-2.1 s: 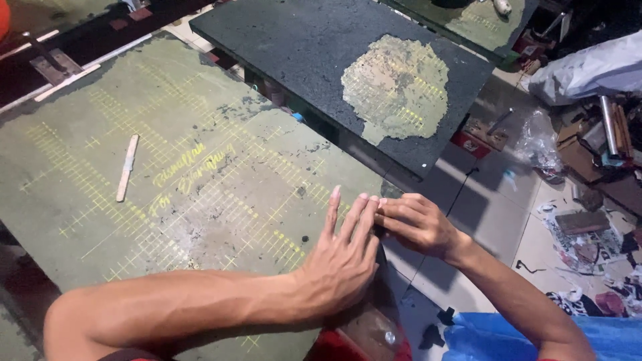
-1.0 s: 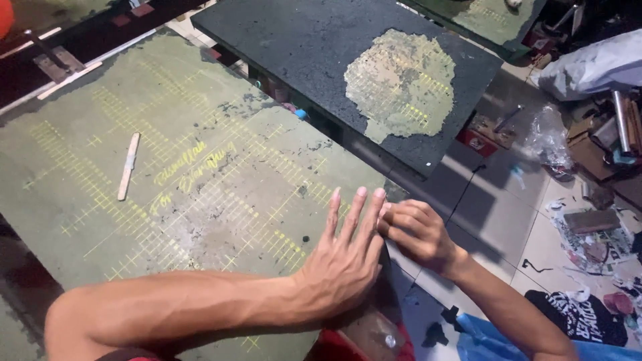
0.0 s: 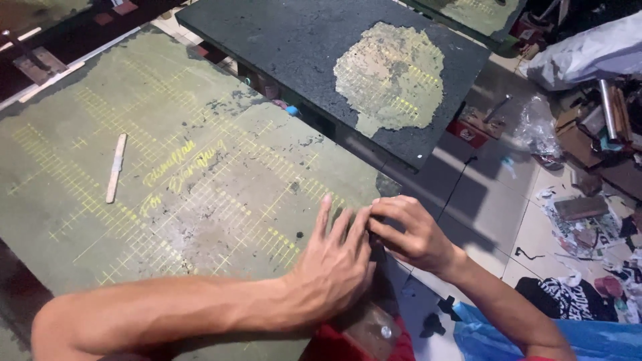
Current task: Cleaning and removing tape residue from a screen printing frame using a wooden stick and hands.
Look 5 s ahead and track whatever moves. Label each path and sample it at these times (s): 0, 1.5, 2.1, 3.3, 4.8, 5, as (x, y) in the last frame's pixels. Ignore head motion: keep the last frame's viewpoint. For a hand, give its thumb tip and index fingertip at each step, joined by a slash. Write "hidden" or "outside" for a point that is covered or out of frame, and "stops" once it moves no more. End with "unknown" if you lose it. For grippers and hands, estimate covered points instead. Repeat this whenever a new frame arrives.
left hand: (375, 265)/(367, 229) (376, 258)/(369, 220) (376, 260)/(368, 221) (366, 260)/(364, 239) stops
right hand: (377, 241)/(369, 222) (392, 209)/(380, 190) (392, 209)/(375, 183) (391, 208)/(378, 186) (391, 209)/(380, 179) (389, 209)/(388, 178)

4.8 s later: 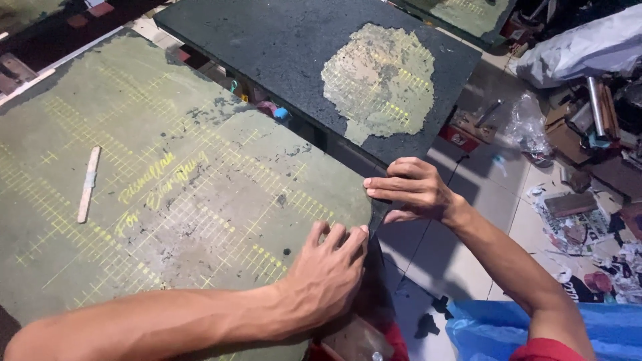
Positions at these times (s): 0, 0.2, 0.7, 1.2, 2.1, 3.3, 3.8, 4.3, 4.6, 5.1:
left hand: (356, 270)/(362, 240) (357, 272)/(363, 236) (368, 275)/(363, 231) (368, 274)/(364, 227) (357, 273)/(366, 231) (365, 266)/(363, 220) (359, 276)/(353, 272) (367, 272)/(353, 255) (372, 293)/(353, 255) (351, 275)/(355, 268)
right hand: (383, 223)/(370, 191) (380, 222)/(379, 190) (383, 221)/(367, 188) (383, 221)/(371, 189) (388, 224)/(372, 203) (379, 245)/(365, 217) (377, 236)/(367, 227) (375, 241)/(376, 221) (373, 252)/(360, 241) (376, 248)/(363, 242)

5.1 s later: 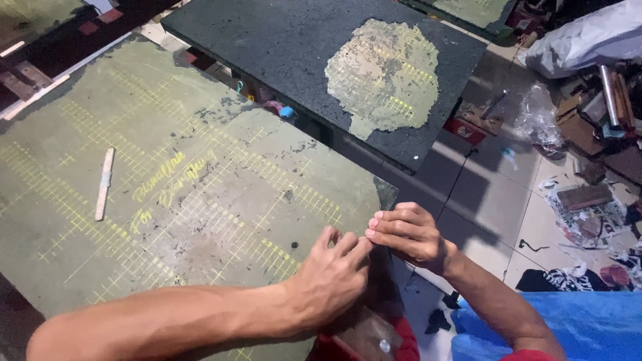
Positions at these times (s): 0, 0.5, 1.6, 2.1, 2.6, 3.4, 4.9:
dark strip of tape residue: hidden hidden (373, 241) (372, 246) (371, 251) (359, 262) (357, 263)
left hand: (358, 267)/(361, 260) (369, 259)/(364, 234) (362, 254)/(361, 252) (362, 261)/(365, 256) (384, 291)/(355, 249) (348, 286)/(346, 283) (339, 286)/(339, 287)
right hand: (382, 239)/(369, 234) (378, 238)/(371, 233) (374, 245)/(374, 227) (379, 245)/(368, 237) (372, 257)/(368, 234) (373, 262)/(359, 253) (374, 264)/(358, 255)

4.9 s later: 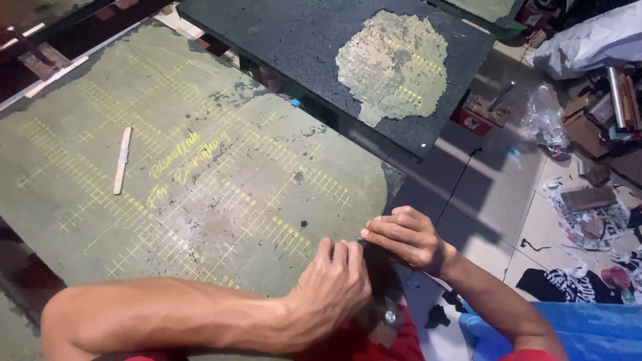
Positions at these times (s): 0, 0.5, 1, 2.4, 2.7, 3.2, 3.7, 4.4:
left hand: (345, 264)/(345, 266) (354, 254)/(350, 249) (348, 257)/(345, 257) (347, 262)/(348, 255) (349, 264)/(348, 266) (360, 249)/(347, 254) (350, 263)/(349, 263) (351, 255)/(354, 238)
right hand: (380, 241)/(365, 233) (370, 254)/(358, 232) (371, 240)/(361, 234) stops

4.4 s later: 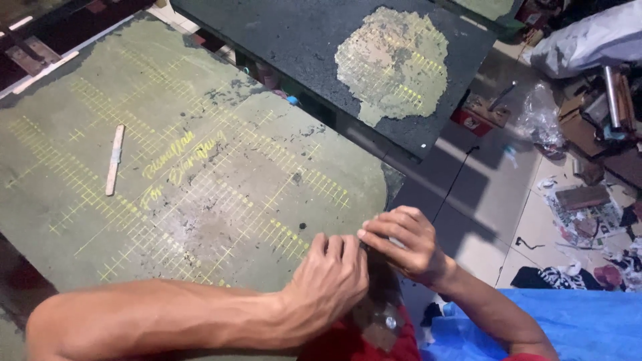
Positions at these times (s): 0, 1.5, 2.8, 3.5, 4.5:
left hand: (351, 257)/(354, 240) (350, 256)/(347, 261) stops
right hand: (373, 247)/(362, 233) (370, 243)/(371, 234) (381, 236)/(374, 231) (372, 229)/(372, 227) (383, 231)/(376, 216)

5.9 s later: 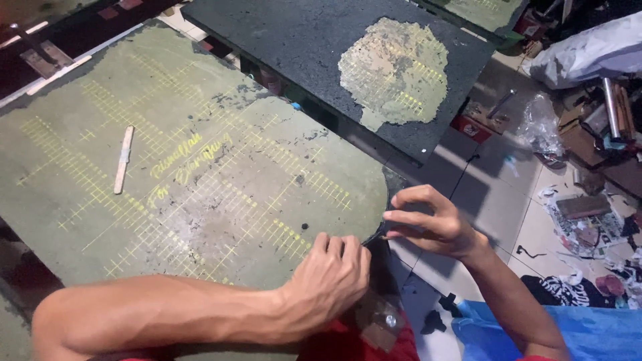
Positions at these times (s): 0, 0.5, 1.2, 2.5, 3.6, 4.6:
dark strip of tape residue: (376, 236) (374, 235) (374, 236) (363, 246) stops
right hand: (388, 234)/(387, 215) (390, 223)/(384, 219) (382, 226)/(372, 219) (384, 248)/(366, 236) (370, 244)/(363, 229) (373, 247)/(372, 225)

